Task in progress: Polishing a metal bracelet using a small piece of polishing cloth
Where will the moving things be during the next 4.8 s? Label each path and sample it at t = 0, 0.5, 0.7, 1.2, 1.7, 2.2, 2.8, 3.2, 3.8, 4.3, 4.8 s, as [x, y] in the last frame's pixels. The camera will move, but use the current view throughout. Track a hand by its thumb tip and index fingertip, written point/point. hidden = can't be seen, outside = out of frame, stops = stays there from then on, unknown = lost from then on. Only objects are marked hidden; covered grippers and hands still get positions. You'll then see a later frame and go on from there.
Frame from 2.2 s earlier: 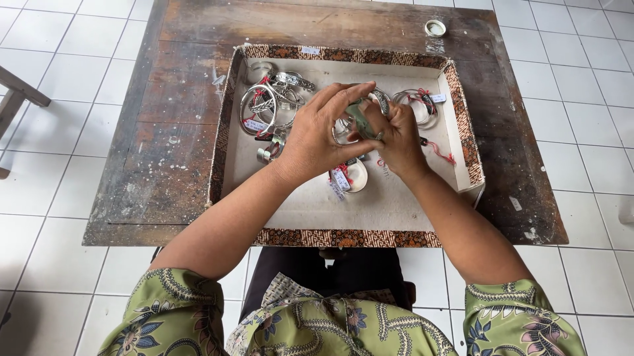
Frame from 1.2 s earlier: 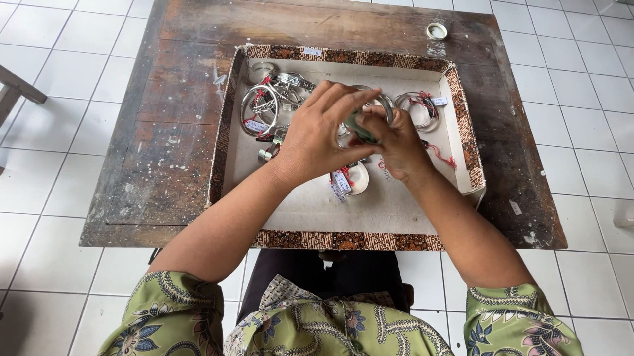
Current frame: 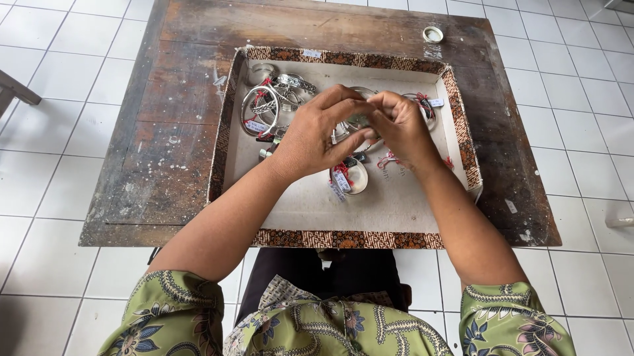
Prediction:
silver patterned bracelet: [355, 123] [363, 118] [365, 120] [361, 120] [365, 116] [363, 119] [365, 116] [364, 117] [371, 118] [376, 116] [371, 114]
small green polishing cloth: [359, 121] [390, 113] [386, 114] [387, 115] [392, 108] [386, 112] [393, 110] [391, 111] [397, 111] [402, 108] [403, 111]
left hand: [376, 133]/[376, 112] [367, 127]/[360, 110] [368, 128]/[360, 117] [372, 134]/[363, 102] [373, 133]/[362, 101] [374, 132]/[364, 104] [374, 132]/[363, 104] [373, 130]/[363, 105] [379, 133]/[367, 110] [384, 140]/[371, 114] [380, 132]/[366, 103]
right hand: [362, 106]/[361, 110] [378, 99]/[372, 97] [371, 108]/[376, 100] [370, 106]/[370, 102] [385, 92]/[375, 95] [370, 106]/[377, 100] [385, 95]/[377, 95] [376, 102]/[383, 101] [384, 103]/[388, 100] [395, 94]/[386, 94] [389, 102]/[395, 98]

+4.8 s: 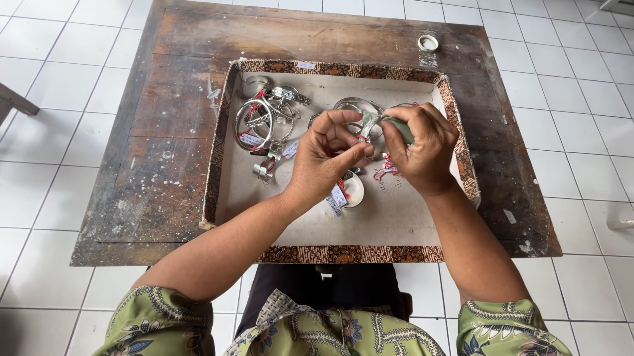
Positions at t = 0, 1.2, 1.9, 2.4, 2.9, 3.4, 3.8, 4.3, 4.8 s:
silver patterned bracelet: [365, 130] [375, 133] [363, 127] [363, 128] [352, 116] [359, 130] [361, 133] [369, 138] [369, 131]
small green polishing cloth: [396, 128] [385, 137] [390, 121] [390, 124] [387, 111] [351, 125] [384, 120] [382, 120] [391, 122]
left hand: [374, 148]/[360, 118] [367, 146]/[365, 124] [364, 137]/[359, 114] [365, 138]/[360, 115] [342, 122]/[344, 108] [357, 139]/[358, 129] [358, 143]/[363, 135] [371, 141]/[377, 122] [378, 164]/[375, 119]
right hand: [382, 118]/[388, 114] [393, 128]/[390, 117] [381, 110]/[372, 108] [383, 113]/[378, 111] [389, 109]/[391, 91] [348, 125]/[355, 113] [374, 109]/[369, 100] [384, 114]/[375, 107] [382, 115]/[392, 104]

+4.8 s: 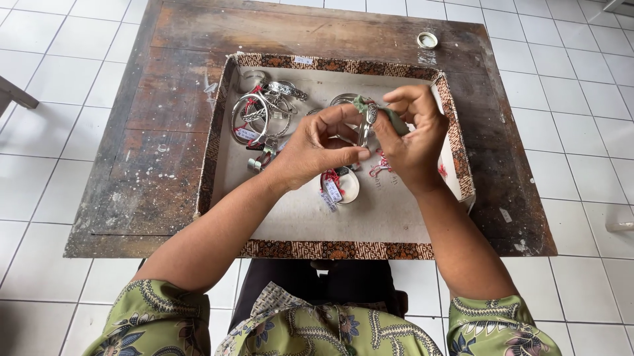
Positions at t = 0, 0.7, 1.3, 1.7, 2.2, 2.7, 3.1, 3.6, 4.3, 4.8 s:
silver patterned bracelet: [364, 127] [350, 136] [353, 146] [355, 136] [352, 141] [352, 145] [357, 134] [353, 137] [360, 139] [353, 135]
small green polishing cloth: [386, 118] [349, 128] [377, 135] [376, 126] [349, 138] [373, 128] [379, 123] [348, 139] [382, 125] [354, 140]
left hand: [373, 160]/[371, 115] [365, 160]/[368, 105] [360, 139]/[363, 149] [367, 161]/[360, 118] [362, 164]/[360, 115] [358, 133]/[358, 141] [367, 145]/[362, 132] [361, 161]/[359, 112] [362, 133]/[367, 127] [361, 155]/[367, 106]
right hand: [378, 110]/[387, 100] [348, 124]/[360, 120] [366, 122]/[368, 117] [359, 123]/[370, 115] [349, 128]/[358, 121] [366, 119]/[364, 115] [367, 116]/[369, 111] [345, 133]/[345, 124] [371, 113]/[368, 109] [346, 127]/[354, 124]

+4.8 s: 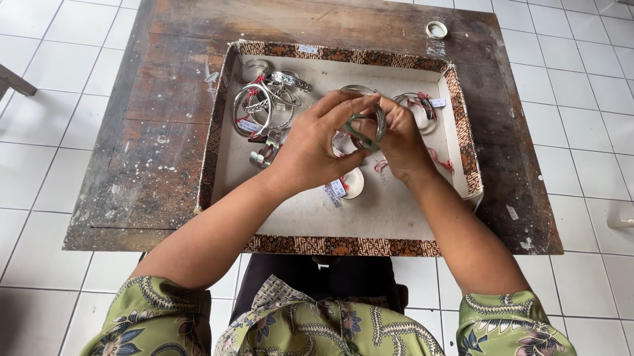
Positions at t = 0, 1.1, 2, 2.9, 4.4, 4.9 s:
silver patterned bracelet: [361, 129] [363, 108] [363, 125] [362, 122] [371, 106] [370, 107]
small green polishing cloth: [361, 133] [396, 101] [358, 120] [348, 131] [385, 112] [399, 110]
left hand: [368, 149]/[376, 98] [366, 134]/[362, 73] [368, 151]/[368, 95] [367, 149]/[368, 93] [374, 125]/[371, 111] [360, 121]/[361, 101]
right hand: [353, 120]/[361, 116] [397, 90]/[398, 93] [359, 117]/[369, 117] [347, 134]/[357, 129] [381, 99]/[373, 100] [400, 94]/[396, 89]

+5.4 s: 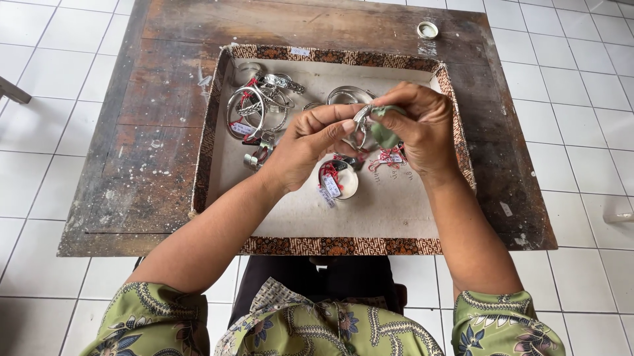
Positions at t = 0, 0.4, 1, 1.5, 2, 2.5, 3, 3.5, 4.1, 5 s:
silver patterned bracelet: [361, 126] [364, 120] [364, 112] [361, 117] [361, 110] [354, 96] [360, 89] [342, 103] [344, 109] [351, 106]
small green polishing cloth: [384, 126] [381, 119] [374, 109] [367, 110] [375, 109] [354, 111] [365, 123] [349, 132] [369, 128] [380, 105]
left hand: [358, 122]/[369, 107] [359, 128]/[363, 108] [359, 124]/[361, 101] [356, 123]/[358, 98] [356, 119]/[359, 93] [351, 114]/[347, 91] [352, 122]/[346, 89] [343, 102]/[347, 84] [327, 99]/[337, 98] [352, 113]/[357, 80]
right hand: [372, 112]/[378, 101] [377, 99]/[383, 91] [383, 94]/[378, 81] [380, 98]/[363, 88] [387, 91]/[375, 86] [354, 113]/[360, 102] [359, 110]/[358, 107] [349, 116]/[346, 124] [352, 121]/[353, 102] [376, 95]/[367, 82]

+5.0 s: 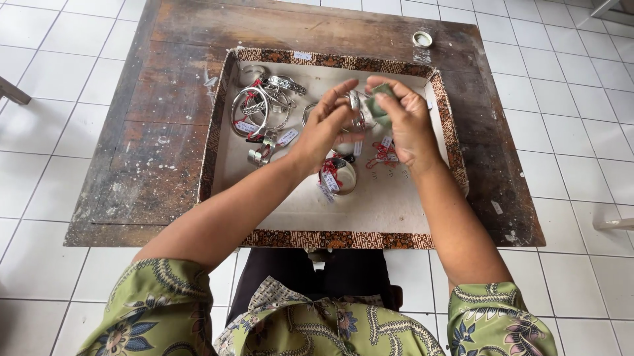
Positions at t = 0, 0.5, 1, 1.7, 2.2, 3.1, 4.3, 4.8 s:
silver patterned bracelet: [353, 105] [350, 83] [348, 85] [343, 88] [349, 93] [336, 86] [346, 88] [376, 85]
small green polishing cloth: [379, 104] [390, 92] [349, 97] [355, 97] [363, 100] [359, 81] [356, 96] [396, 70]
left hand: [354, 111]/[358, 81] [349, 87]/[357, 66] [329, 60]/[341, 70] [337, 75]/[348, 80] [348, 72]/[351, 85] [326, 62]/[326, 74] [347, 68]/[347, 84] [367, 79]/[380, 72]
right hand: [376, 95]/[368, 82] [393, 83]/[396, 72] [344, 84]/[352, 77] [353, 75]/[360, 77] [360, 82]/[369, 78] [370, 73]/[368, 75] [356, 84]/[368, 79] [397, 58]/[397, 47]

